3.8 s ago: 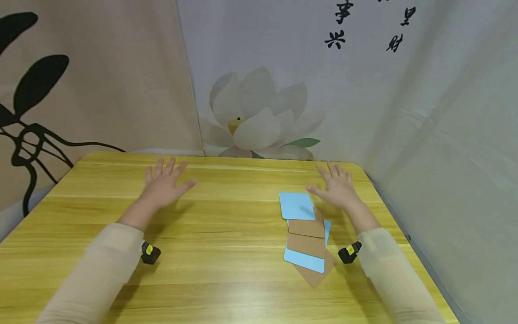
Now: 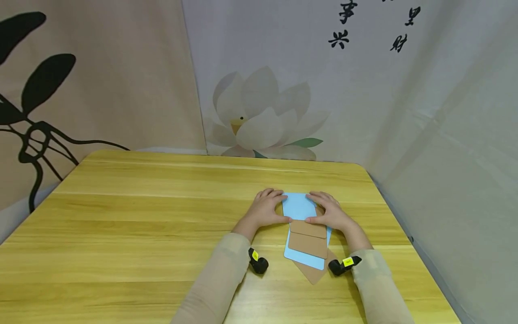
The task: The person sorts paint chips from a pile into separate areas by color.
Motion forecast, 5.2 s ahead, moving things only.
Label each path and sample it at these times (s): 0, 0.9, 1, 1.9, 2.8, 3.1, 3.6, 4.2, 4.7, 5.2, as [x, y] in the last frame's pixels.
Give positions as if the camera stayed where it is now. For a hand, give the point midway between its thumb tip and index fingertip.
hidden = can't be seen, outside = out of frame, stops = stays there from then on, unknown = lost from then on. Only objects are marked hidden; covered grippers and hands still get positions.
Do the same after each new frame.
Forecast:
light blue paint chip: [299, 206] [299, 207] [298, 207] [268, 205] [234, 204] stops
left hand: [285, 207] [285, 209] [285, 209] [254, 207] [222, 206] [218, 205] [218, 205] [218, 203] [227, 204] [250, 210]
right hand: [301, 207] [299, 208] [299, 208] [270, 205] [237, 203] [234, 203] [234, 204] [236, 204] [248, 208] [271, 213]

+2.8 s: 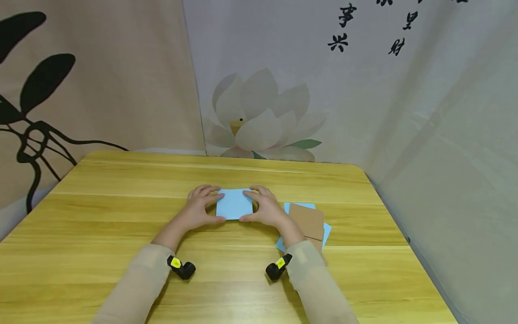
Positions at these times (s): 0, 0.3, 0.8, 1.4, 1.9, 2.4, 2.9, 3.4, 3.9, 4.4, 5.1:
left hand: [221, 207] [218, 206] [217, 205] [218, 203] [227, 205] [249, 210] [269, 212] [285, 213] [291, 215] [293, 218] [292, 219]
right hand: [236, 204] [233, 204] [233, 204] [235, 205] [247, 208] [271, 214] [291, 218] [308, 223] stops

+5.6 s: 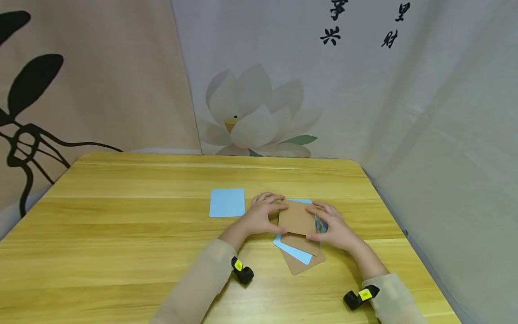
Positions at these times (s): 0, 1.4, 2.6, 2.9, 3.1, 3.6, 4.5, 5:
brown paint chip: [297, 218] [244, 231] [224, 239] [224, 240] [224, 241] [222, 238] stops
left hand: [284, 217] [232, 232] [212, 243] [212, 244] [212, 243] [222, 240] [264, 225] [279, 219]
right hand: [301, 221] [250, 234] [230, 243] [230, 243] [231, 243] [248, 236] [288, 218] [297, 214]

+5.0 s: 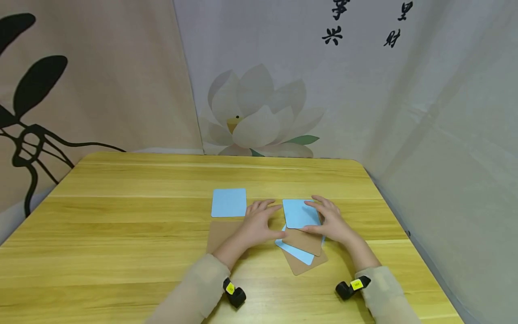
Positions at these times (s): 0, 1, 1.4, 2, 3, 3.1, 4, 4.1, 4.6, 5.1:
light blue paint chip: [301, 214] [301, 214] [301, 214] [302, 215] [285, 214] [281, 213] [242, 206] [239, 206] [230, 201] [229, 203]
left hand: [281, 219] [289, 216] [288, 216] [289, 218] [272, 217] [269, 217] [231, 210] [227, 209] [218, 205] [217, 205]
right hand: [299, 214] [301, 215] [301, 215] [301, 216] [285, 214] [281, 213] [243, 207] [240, 206] [230, 203] [229, 204]

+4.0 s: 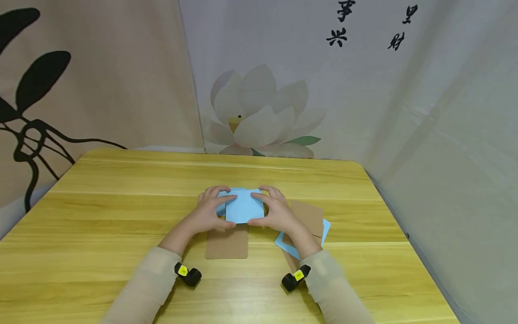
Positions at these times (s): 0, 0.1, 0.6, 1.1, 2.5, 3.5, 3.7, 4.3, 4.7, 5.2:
light blue paint chip: [244, 206] [241, 205] [232, 201] stops
left hand: [232, 209] [228, 208] [219, 204] [218, 204] [218, 202] [237, 206] [244, 208] [272, 212] [285, 213] [293, 213]
right hand: [245, 206] [241, 206] [231, 202] [230, 203] [230, 201] [259, 209] [269, 211] unknown

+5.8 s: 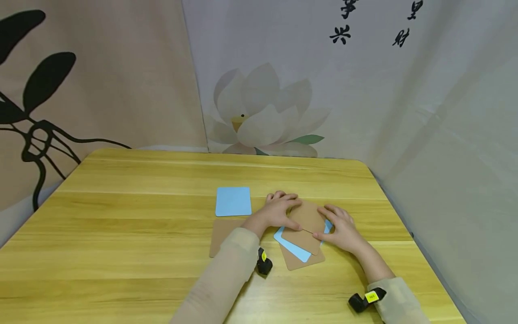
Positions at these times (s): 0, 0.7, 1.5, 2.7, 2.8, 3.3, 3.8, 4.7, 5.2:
brown paint chip: [308, 217] [310, 216] [307, 214] [268, 224] [265, 226] [248, 234] [233, 238] stops
left hand: [298, 214] [299, 215] [296, 212] [258, 222] [254, 223] [237, 231] [224, 236] stops
right hand: [310, 220] [312, 220] [309, 218] [272, 226] [268, 227] [251, 234] [239, 238] stops

